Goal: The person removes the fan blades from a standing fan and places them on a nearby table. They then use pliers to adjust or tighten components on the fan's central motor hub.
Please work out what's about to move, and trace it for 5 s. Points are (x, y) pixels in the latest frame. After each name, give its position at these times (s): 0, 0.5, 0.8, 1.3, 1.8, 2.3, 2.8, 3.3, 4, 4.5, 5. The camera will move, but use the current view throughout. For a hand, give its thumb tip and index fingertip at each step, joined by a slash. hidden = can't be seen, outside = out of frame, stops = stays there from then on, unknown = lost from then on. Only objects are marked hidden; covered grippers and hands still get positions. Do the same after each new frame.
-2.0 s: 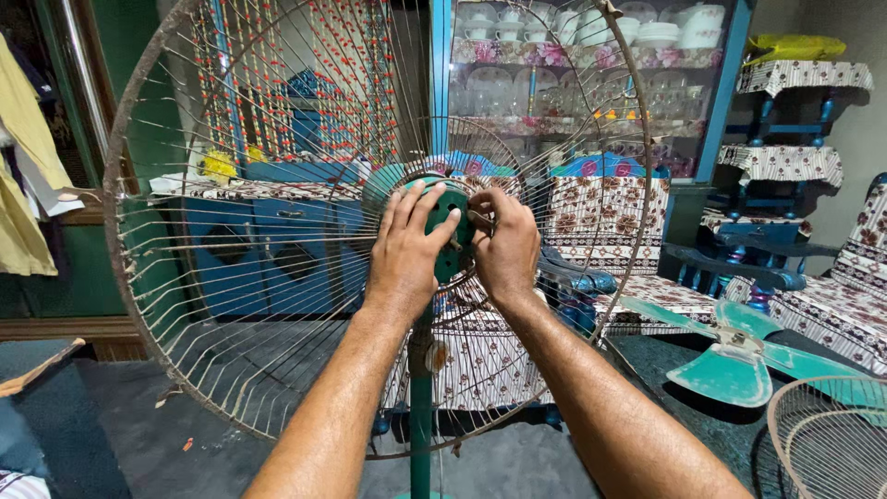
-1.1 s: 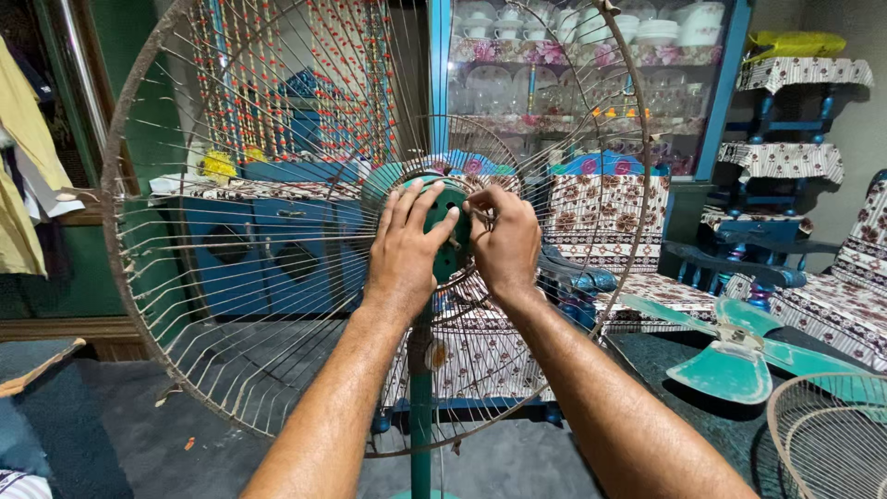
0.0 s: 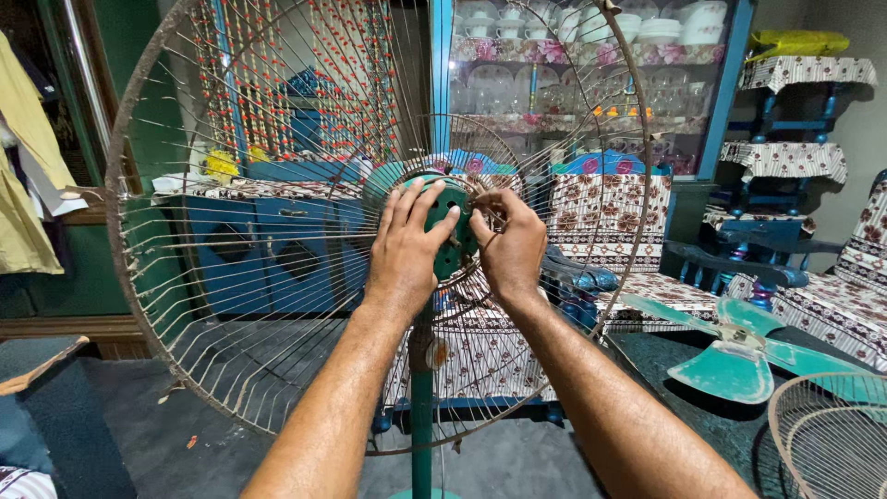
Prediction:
small screwdriver: (492, 216) (499, 233) (504, 243) (513, 249) (595, 194) (854, 26) outside hidden hidden hidden hidden
small metal screw: hidden (466, 210) (470, 221) (470, 224) (540, 155) outside outside hidden hidden hidden hidden
left hand: (425, 254)/(457, 210) (427, 263)/(454, 208) (453, 266)/(457, 215) (461, 254)/(466, 227) (532, 160)/(534, 134) outside outside unknown
right hand: (475, 211)/(481, 199) (469, 217)/(475, 209) (473, 226)/(477, 218) (473, 230)/(477, 222) (538, 179)/(545, 171) (716, 24)/(709, 33) outside unknown

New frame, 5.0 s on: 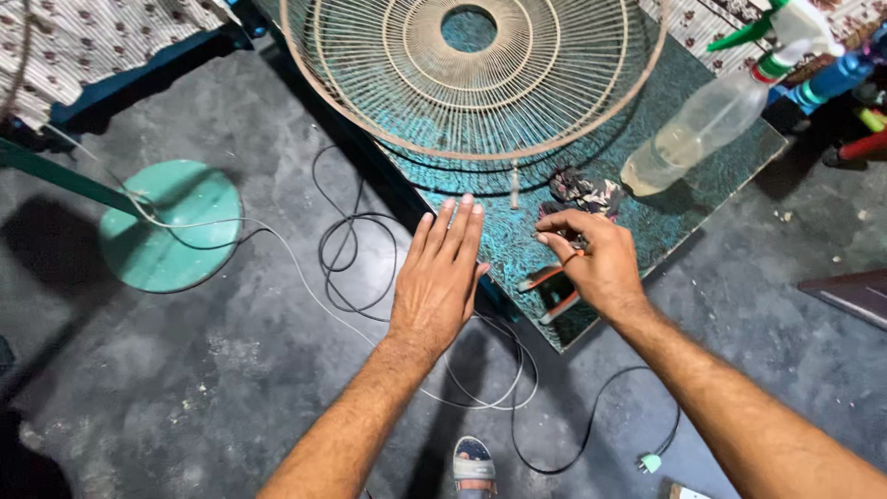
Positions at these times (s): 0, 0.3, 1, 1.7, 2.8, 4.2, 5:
small screwdriver: (579, 245) (569, 247) (548, 248) (549, 240) outside outside outside
left hand: (488, 265)/(477, 206) (499, 267)/(490, 213) (500, 267)/(489, 220) (477, 261)/(468, 211) outside outside outside
right hand: (541, 237)/(543, 221) (544, 242)/(545, 229) (540, 248)/(540, 240) (557, 246)/(551, 221) outside outside outside

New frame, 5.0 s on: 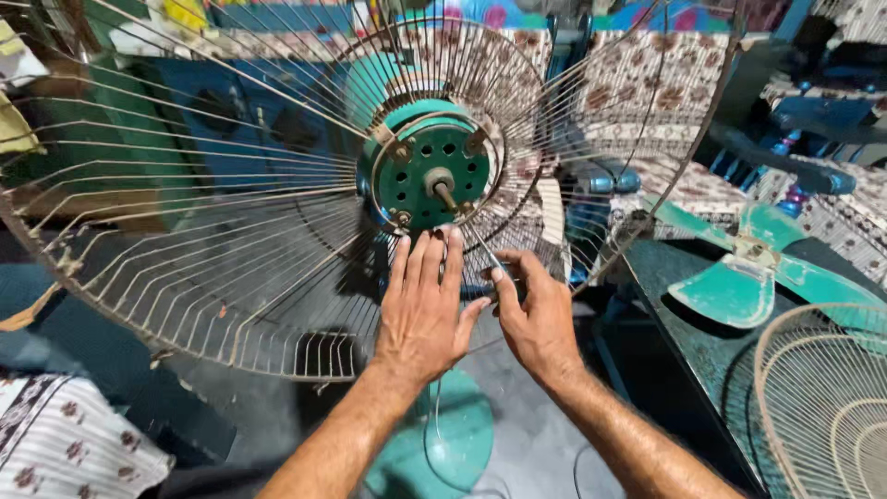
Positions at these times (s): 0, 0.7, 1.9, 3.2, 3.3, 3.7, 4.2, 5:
small screwdriver: (493, 261) (488, 261) (489, 236) (490, 227) (491, 226) (489, 225) (488, 220) (482, 224)
left hand: (485, 305)/(451, 231) (453, 272)/(451, 225) (447, 284)/(446, 224) stops
right hand: (498, 272)/(500, 255) (485, 268)/(487, 252) (490, 235)/(492, 235) (491, 229)/(493, 229) (491, 229)/(494, 228) (491, 225)/(494, 229) (488, 224)/(497, 226) (482, 229)/(493, 241)

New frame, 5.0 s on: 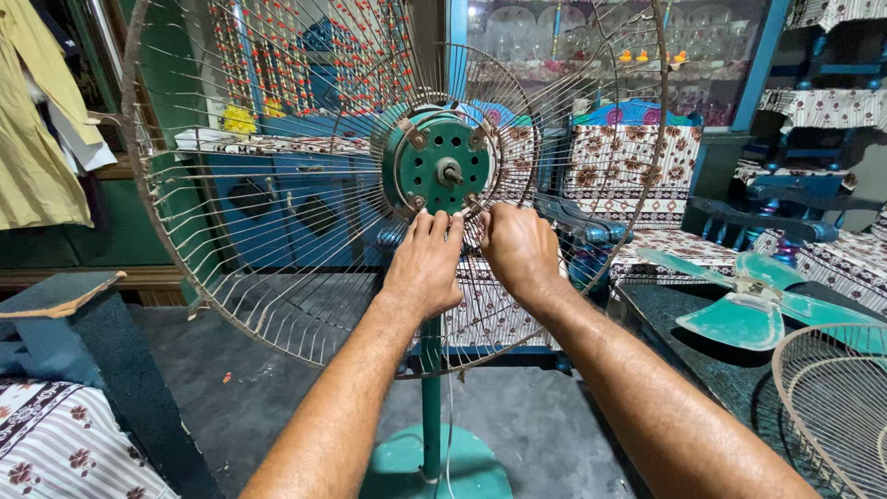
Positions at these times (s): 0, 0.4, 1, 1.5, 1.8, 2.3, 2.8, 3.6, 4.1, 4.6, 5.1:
small screwdriver: (482, 211) (483, 209) (485, 213) (485, 213) (488, 217) (487, 215) (513, 208) (506, 205) (502, 203) (498, 214) (497, 219)
right hand: (482, 214)/(494, 231) (490, 237)/(495, 232) (491, 234)/(494, 234) (490, 220)/(489, 235) (487, 221)/(485, 221) (493, 223)/(497, 217) (494, 200)/(517, 200) (496, 208)/(498, 195) (492, 198)/(498, 200) (491, 216)/(492, 202) (494, 218)/(498, 209)

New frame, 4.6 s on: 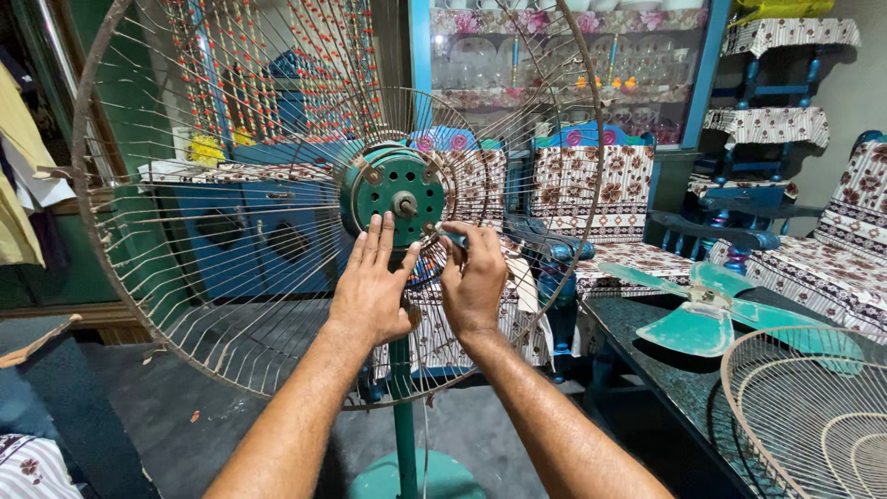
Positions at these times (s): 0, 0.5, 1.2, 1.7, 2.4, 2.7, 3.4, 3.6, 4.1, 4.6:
small screwdriver: (453, 237) (452, 243) (460, 244) (457, 244) (460, 253) (459, 251) (462, 233) (465, 234) (462, 241) (461, 254)
right hand: (447, 240)/(446, 226) (449, 242)/(453, 233) (458, 249)/(466, 240) (464, 244)/(464, 249) (458, 261)/(467, 245) (443, 247)/(454, 240) (452, 230)/(467, 232) (460, 230)/(473, 239) (458, 244)/(473, 242) (455, 251)/(470, 250)

